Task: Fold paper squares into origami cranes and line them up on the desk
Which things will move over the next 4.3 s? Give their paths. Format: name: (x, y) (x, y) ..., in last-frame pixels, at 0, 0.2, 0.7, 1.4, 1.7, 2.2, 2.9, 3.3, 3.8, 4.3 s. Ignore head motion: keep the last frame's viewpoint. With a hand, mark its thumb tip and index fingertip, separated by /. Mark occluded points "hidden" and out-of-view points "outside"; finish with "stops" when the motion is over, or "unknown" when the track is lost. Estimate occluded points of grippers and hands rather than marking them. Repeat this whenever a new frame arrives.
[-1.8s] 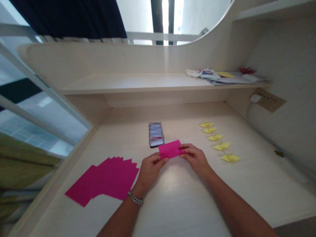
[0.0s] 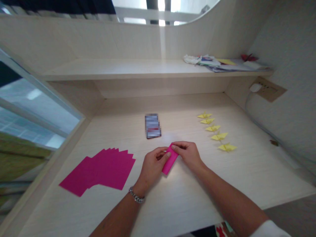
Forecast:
magenta origami paper: (169, 160) (169, 161) (170, 161) (170, 162) (170, 162) (169, 164) (171, 166) (170, 161) (167, 158) (172, 151)
left hand: (170, 154)/(171, 149) (170, 154)/(172, 149) (171, 154)/(171, 148) (170, 153)/(173, 147) (171, 153)/(174, 148) (169, 151)/(170, 152) (170, 152)/(172, 153) (167, 149)/(169, 150) (164, 146)/(164, 147) (169, 151)/(170, 152)
right hand: (172, 148)/(171, 144) (172, 148)/(171, 145) (171, 148)/(171, 145) (172, 148)/(170, 146) (172, 149)/(170, 146) (171, 149)/(171, 145) (171, 152)/(172, 147) (173, 146)/(175, 141) (168, 149)/(168, 151) (174, 145)/(173, 147)

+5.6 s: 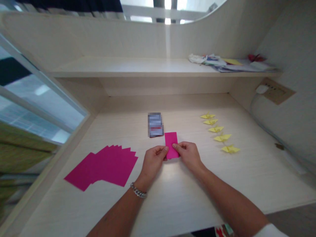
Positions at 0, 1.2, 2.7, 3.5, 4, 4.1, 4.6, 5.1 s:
magenta origami paper: (171, 145) (171, 145) (167, 157) (168, 157) (169, 153) (169, 158) (177, 157) (168, 154)
left hand: (171, 149)/(171, 151) (170, 149)/(171, 150) (165, 147)/(165, 148) (166, 147)/(165, 148) (165, 148)/(165, 148) (167, 151)/(169, 152) (160, 153)/(162, 154) (165, 150)/(166, 152)
right hand: (174, 145)/(173, 150) (170, 149)/(172, 153) (176, 156)/(176, 159) (177, 154)/(175, 156) (174, 148)/(175, 151) (174, 151)/(173, 153) (180, 147)/(180, 150) (178, 144)/(177, 147)

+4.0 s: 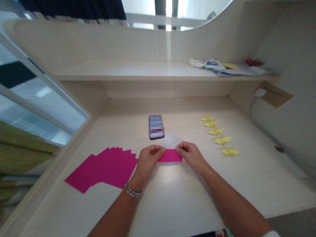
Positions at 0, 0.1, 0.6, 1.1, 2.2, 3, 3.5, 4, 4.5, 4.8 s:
magenta origami paper: (169, 155) (169, 160) (178, 159) (168, 156) (166, 164) stops
left hand: (166, 150)/(166, 151) (168, 154)/(169, 155) (161, 155)/(163, 156) (166, 153)/(167, 155) (168, 155)/(171, 154) (168, 158)/(172, 157) (169, 158)/(172, 157) (168, 156)/(172, 153) (172, 157)/(172, 155) (173, 158)/(173, 156)
right hand: (175, 150)/(175, 153) (175, 153)/(174, 155) (180, 149)/(181, 152) (179, 147)/(178, 149) (177, 155)/(175, 151) stops

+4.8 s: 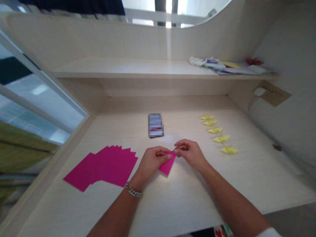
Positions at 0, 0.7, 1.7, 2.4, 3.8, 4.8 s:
magenta origami paper: (167, 163) (166, 164) (167, 164) (167, 159) (166, 158) (163, 155)
left hand: (172, 156)/(172, 154) (172, 154)/(172, 153) (172, 155)/(173, 154) (167, 149)/(170, 146) (168, 151)/(169, 155) (163, 149)/(164, 152)
right hand: (174, 153)/(175, 148) (174, 153)/(174, 148) (173, 153)/(173, 151) (174, 151)/(175, 148) (174, 152)/(173, 155) (174, 151)/(173, 151)

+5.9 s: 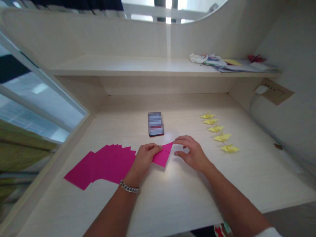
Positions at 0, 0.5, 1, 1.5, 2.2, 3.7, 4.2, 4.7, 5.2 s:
magenta origami paper: (162, 155) (171, 144) (170, 155) (167, 159) stops
left hand: (164, 148)/(164, 152) (167, 148)/(168, 145) (168, 152)/(168, 150) (165, 152)/(167, 151) (166, 153)/(168, 151) (170, 155)/(169, 152) (171, 152)/(172, 152) stops
right hand: (176, 152)/(173, 143) (171, 150)/(172, 153) (174, 152)/(176, 153) (176, 154)/(172, 150) (172, 154)/(170, 153) (173, 155)/(172, 154) (173, 153)/(173, 149) (174, 151)/(173, 148) (172, 153)/(172, 152)

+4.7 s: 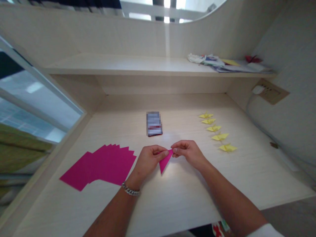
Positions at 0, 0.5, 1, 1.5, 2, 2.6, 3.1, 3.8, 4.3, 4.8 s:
magenta origami paper: (164, 161) (165, 162) (166, 163) (165, 162) (167, 156) (165, 156) (164, 157) (166, 160) (162, 155) (159, 154)
left hand: (169, 152)/(170, 153) (170, 153)/(171, 153) (172, 156)/(171, 154) (169, 152)/(170, 155) (163, 145)/(166, 143) (166, 150)/(166, 153) (165, 150)/(167, 154) (168, 152)/(169, 157) (163, 150)/(163, 154) (161, 149)/(161, 152)
right hand: (172, 151)/(171, 148) (170, 153)/(170, 152) (171, 152)/(170, 154) (171, 152)/(170, 151) (173, 149)/(174, 146) (175, 146)/(173, 148) (171, 151)/(172, 154) (171, 154)/(170, 157) (176, 149)/(174, 151) (180, 152)/(178, 154)

